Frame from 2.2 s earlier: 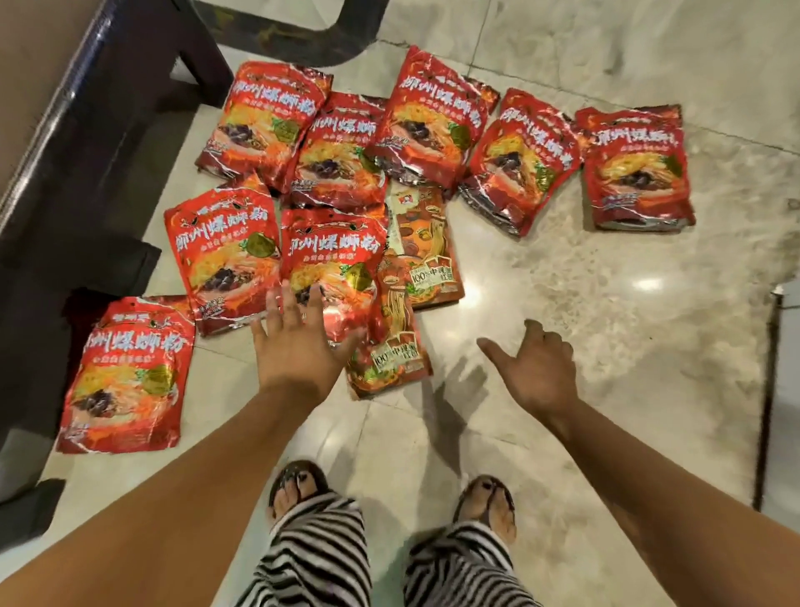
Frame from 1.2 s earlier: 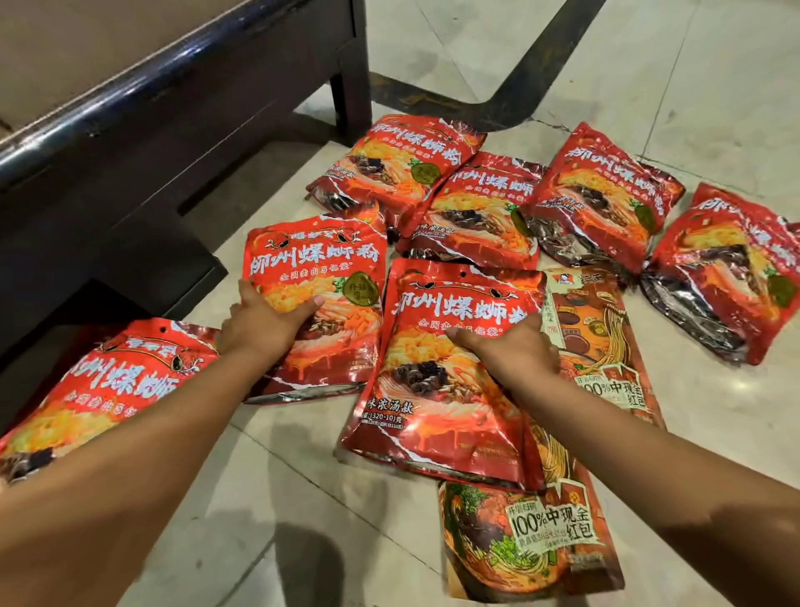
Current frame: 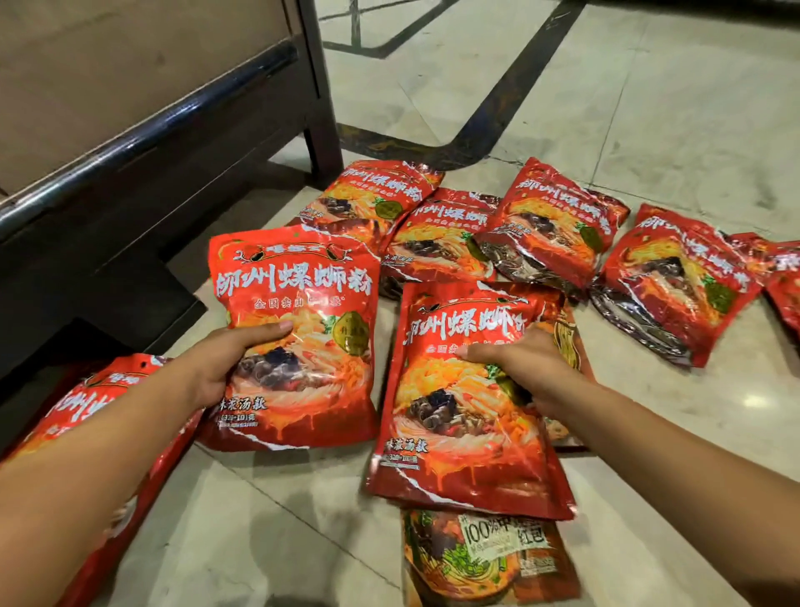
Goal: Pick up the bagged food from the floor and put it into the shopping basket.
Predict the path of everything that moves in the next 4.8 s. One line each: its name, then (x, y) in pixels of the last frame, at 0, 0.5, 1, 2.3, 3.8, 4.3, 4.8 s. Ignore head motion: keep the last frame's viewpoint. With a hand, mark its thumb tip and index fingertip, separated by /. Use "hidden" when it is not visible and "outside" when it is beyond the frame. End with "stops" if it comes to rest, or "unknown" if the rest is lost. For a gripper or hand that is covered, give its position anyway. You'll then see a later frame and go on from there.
red snail noodle bag: (294, 338) (400, 398) (395, 399) hidden hidden hidden hidden
red snail noodle bag: (469, 398) (564, 426) (560, 432) hidden hidden hidden hidden
left hand: (294, 338)/(299, 330) (407, 392)/(398, 376) (394, 421)/(386, 400) unknown
right hand: (452, 351)/(487, 347) (572, 394)/(607, 377) (565, 425)/(555, 395) unknown

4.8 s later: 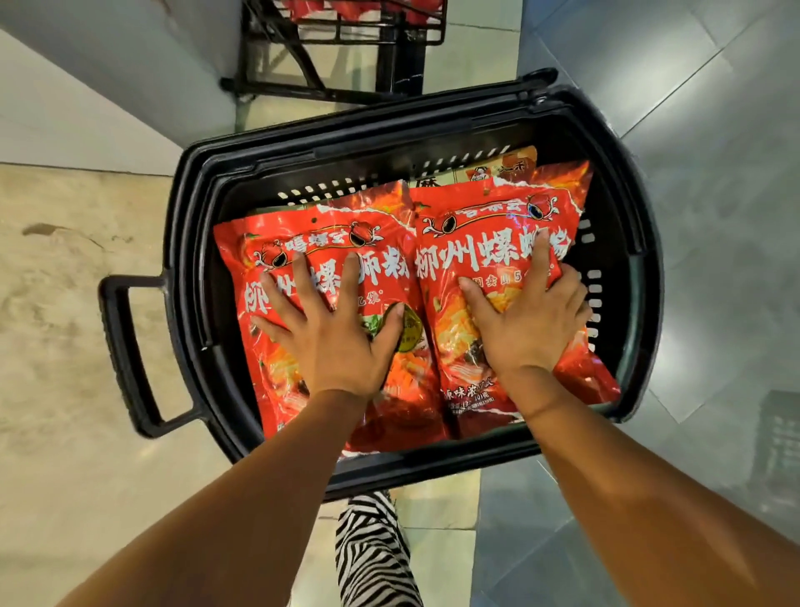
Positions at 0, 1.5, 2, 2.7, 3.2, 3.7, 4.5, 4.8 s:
left hand: (396, 301)/(350, 257) outside outside outside outside outside outside outside
right hand: (468, 273)/(548, 236) outside outside outside outside outside outside outside

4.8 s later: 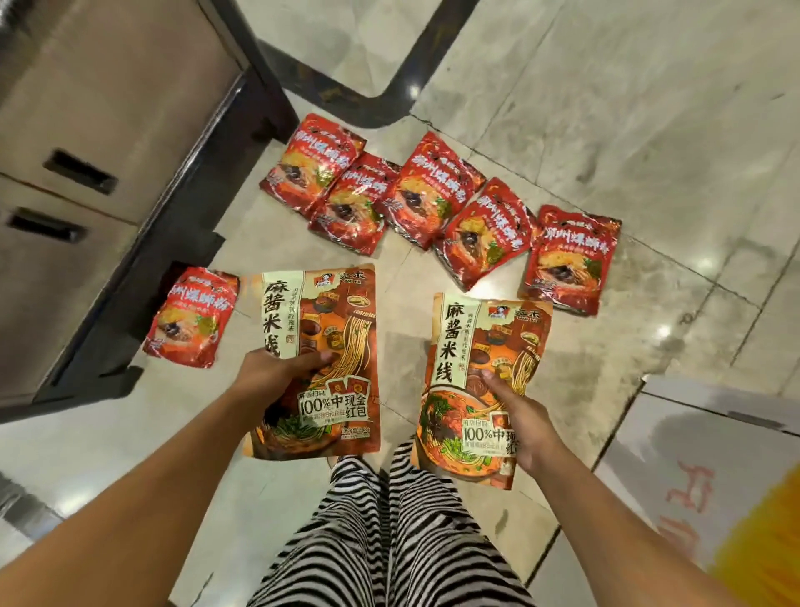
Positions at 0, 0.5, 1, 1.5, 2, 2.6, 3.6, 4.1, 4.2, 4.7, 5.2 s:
orange-brown sesame rice noodle bag: (316, 363) (472, 362) (551, 415) (473, 505) outside outside outside outside outside outside outside
orange-brown sesame rice noodle bag: (481, 388) (618, 455) (594, 594) outside outside outside outside outside outside outside outside
left hand: (332, 357)/(318, 355) (501, 373)/(469, 361) (561, 430)/(554, 412) (474, 531)/(472, 511) outside outside outside outside outside outside outside
right hand: (479, 375)/(478, 386) (613, 448)/(586, 451) (598, 585)/(561, 565) outside outside outside outside outside outside outside outside

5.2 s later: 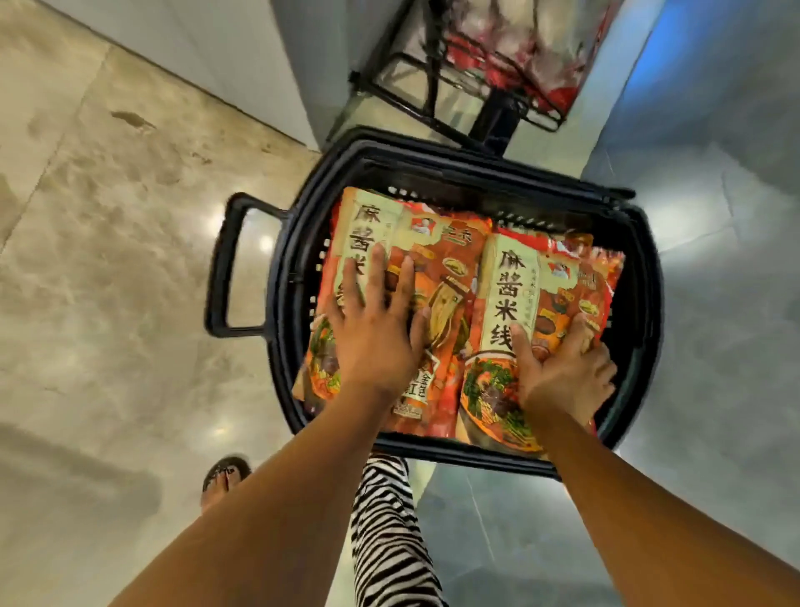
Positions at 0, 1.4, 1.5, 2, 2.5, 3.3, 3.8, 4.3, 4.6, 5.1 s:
left hand: (423, 308)/(401, 261) outside outside outside outside outside outside outside outside outside
right hand: (518, 325)/(585, 317) outside outside outside outside outside outside outside outside outside

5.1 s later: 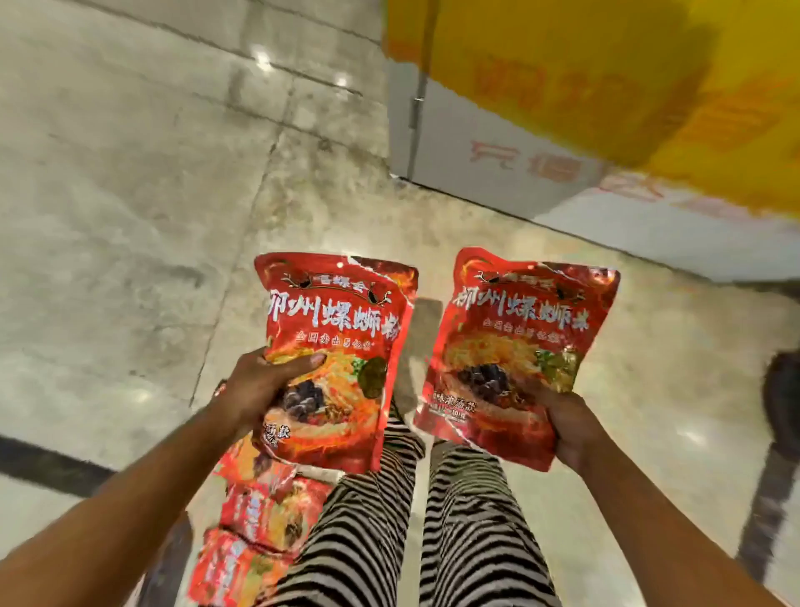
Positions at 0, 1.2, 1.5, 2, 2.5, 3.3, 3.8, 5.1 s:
red snail noodle bag: (331, 363) outside outside outside outside outside outside hidden
red snail noodle bag: (512, 357) outside outside outside outside outside outside hidden
left hand: (339, 361)/(326, 350) outside outside unknown
right hand: (517, 393)/(510, 381) outside outside outside outside outside outside outside/(664, 540)

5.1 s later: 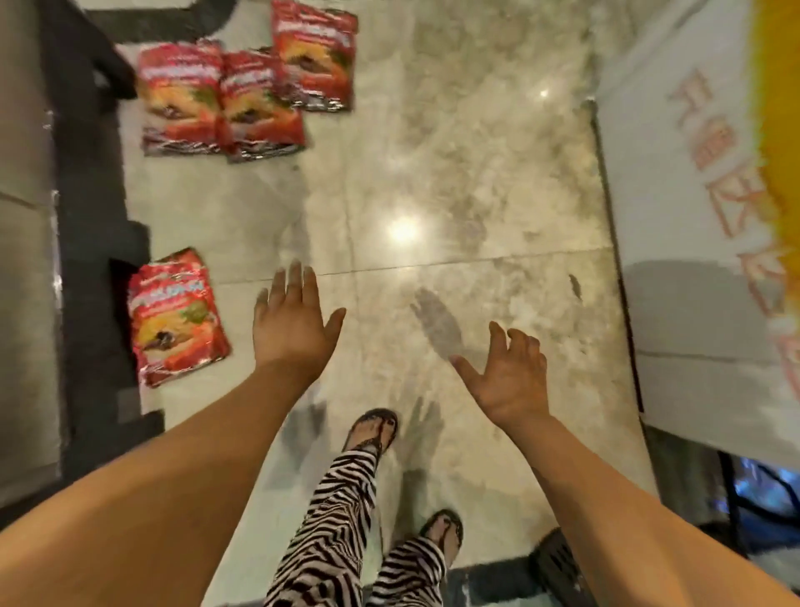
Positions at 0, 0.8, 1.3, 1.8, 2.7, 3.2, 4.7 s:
red snail noodle bag: (262, 106) (262, 106) (262, 106) (268, 104) (288, 98) (298, 50) outside
red snail noodle bag: (314, 54) (314, 54) (314, 54) (320, 42) (353, 44) (445, 17) outside
left hand: (337, 306)/(301, 265) (243, 132)/(202, 119) (264, 69)/(231, 77) (274, 100)/(233, 113) (284, 84)/(271, 96) (296, 29)/(280, 44) outside
right hand: (455, 350)/(496, 322) (359, 142)/(394, 129) (346, 50)/(380, 72) (330, 59)/(361, 79) (341, 63)/(351, 72) (431, 45)/(441, 61) outside

